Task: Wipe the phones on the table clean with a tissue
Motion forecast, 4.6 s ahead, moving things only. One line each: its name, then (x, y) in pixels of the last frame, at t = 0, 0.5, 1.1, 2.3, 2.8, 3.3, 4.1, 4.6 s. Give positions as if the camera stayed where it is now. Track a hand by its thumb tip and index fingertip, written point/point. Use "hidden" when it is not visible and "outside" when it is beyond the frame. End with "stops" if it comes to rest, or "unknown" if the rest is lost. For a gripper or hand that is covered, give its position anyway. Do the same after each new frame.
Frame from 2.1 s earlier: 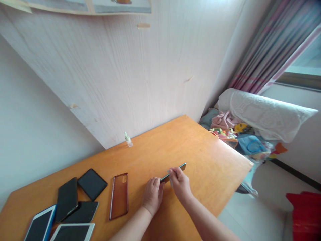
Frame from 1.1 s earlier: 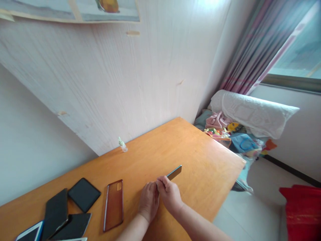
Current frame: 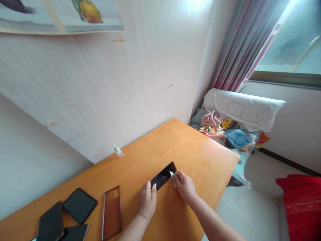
white tissue: (174, 178) (173, 176) (174, 172) (172, 172) (170, 169) (158, 183) (172, 161) (177, 175)
left hand: (154, 186)/(154, 187) (155, 182)/(152, 177) (161, 193)/(154, 180) stops
right hand: (175, 176)/(175, 180) (175, 178)/(173, 180) (177, 178)/(173, 175) (173, 183)/(170, 174) (171, 182)/(168, 174) (163, 190)/(159, 182) (172, 167)/(171, 162) (179, 181)/(177, 176)

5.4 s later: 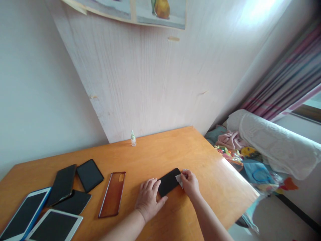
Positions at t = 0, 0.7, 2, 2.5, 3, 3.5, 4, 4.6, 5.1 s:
turquoise smartphone: (169, 182) (169, 182) (168, 179) (168, 179) (167, 179) (167, 178) (167, 178) (166, 178) (168, 175)
white tissue: (180, 179) (181, 178) (175, 176) (176, 175) (175, 174) (175, 174) (175, 172) (173, 175) (180, 169)
left hand: (165, 197)/(161, 182) (162, 192)/(160, 186) (157, 188)/(160, 185) stops
right hand: (182, 175)/(182, 175) (183, 170)/(182, 174) (177, 170)/(175, 172) (178, 168)/(176, 170) (177, 167)/(175, 171) (177, 167)/(174, 171) (177, 166)/(175, 170) (176, 167)/(174, 171) (184, 162)/(181, 164)

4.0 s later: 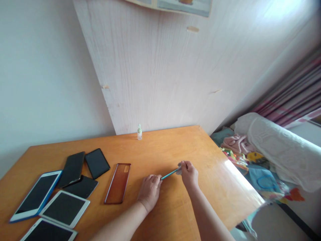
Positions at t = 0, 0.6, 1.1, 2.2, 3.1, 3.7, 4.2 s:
white tissue: (179, 169) (177, 171) (184, 167) (181, 178) (166, 169) (165, 167) (172, 159)
left hand: (161, 182)/(162, 179) (160, 182)/(162, 179) (160, 181)/(161, 180) (159, 179)/(155, 168) (158, 185)/(157, 172) stops
right hand: (182, 163)/(179, 167) (181, 164)/(178, 168) (188, 160)/(185, 162) (182, 180)/(180, 177) (165, 182)/(165, 172) (166, 180)/(164, 170) (170, 167)/(170, 160)

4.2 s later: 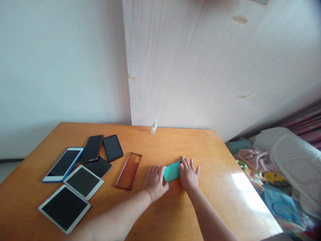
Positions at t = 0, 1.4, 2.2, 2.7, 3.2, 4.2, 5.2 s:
white tissue: (183, 159) (182, 165) (186, 166) (177, 161) hidden hidden hidden
right hand: (180, 167)/(180, 160) (179, 177)/(179, 167) (180, 177)/(180, 168) (174, 170)/(175, 162) (172, 172)/(171, 163) (175, 178)/(177, 168) (179, 178)/(181, 169)

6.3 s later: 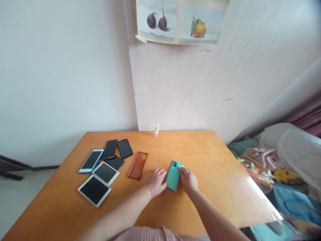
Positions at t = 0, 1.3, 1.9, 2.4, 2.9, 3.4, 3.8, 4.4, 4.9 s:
turquoise smartphone: (174, 175) (172, 167) stops
white tissue: (180, 167) hidden hidden hidden (170, 156) (177, 160) (178, 159) hidden hidden
right hand: (183, 172)/(178, 169) (177, 175)/(171, 171) (173, 164)/(173, 166) (168, 163)/(170, 164) (170, 157)/(172, 160) (176, 161)/(178, 164) (178, 161)/(178, 164) (171, 175)/(173, 176) (171, 167)/(174, 168)

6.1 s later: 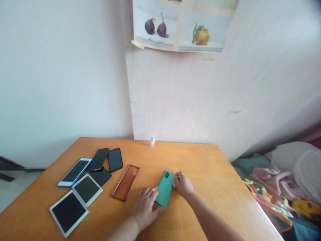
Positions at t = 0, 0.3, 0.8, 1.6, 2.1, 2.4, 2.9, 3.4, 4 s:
turquoise smartphone: (165, 189) (164, 190) (165, 190) (158, 185) (156, 182) (156, 181) (156, 180) (156, 180) (155, 183)
white tissue: (175, 181) (171, 184) (175, 186) (158, 179) (168, 173) (169, 172) (170, 174) (174, 178) (162, 173)
left hand: (164, 208)/(162, 194) (165, 209)/(162, 190) (158, 205)/(161, 194) (154, 197)/(156, 188) (150, 194)/(151, 192) stops
right hand: (176, 176)/(176, 177) (175, 179)/(175, 181) (177, 179)/(175, 184) (159, 177)/(157, 182) (169, 169)/(168, 172) (171, 166)/(170, 166) (173, 166)/(172, 170) (175, 180)/(176, 177) (161, 173)/(161, 176)

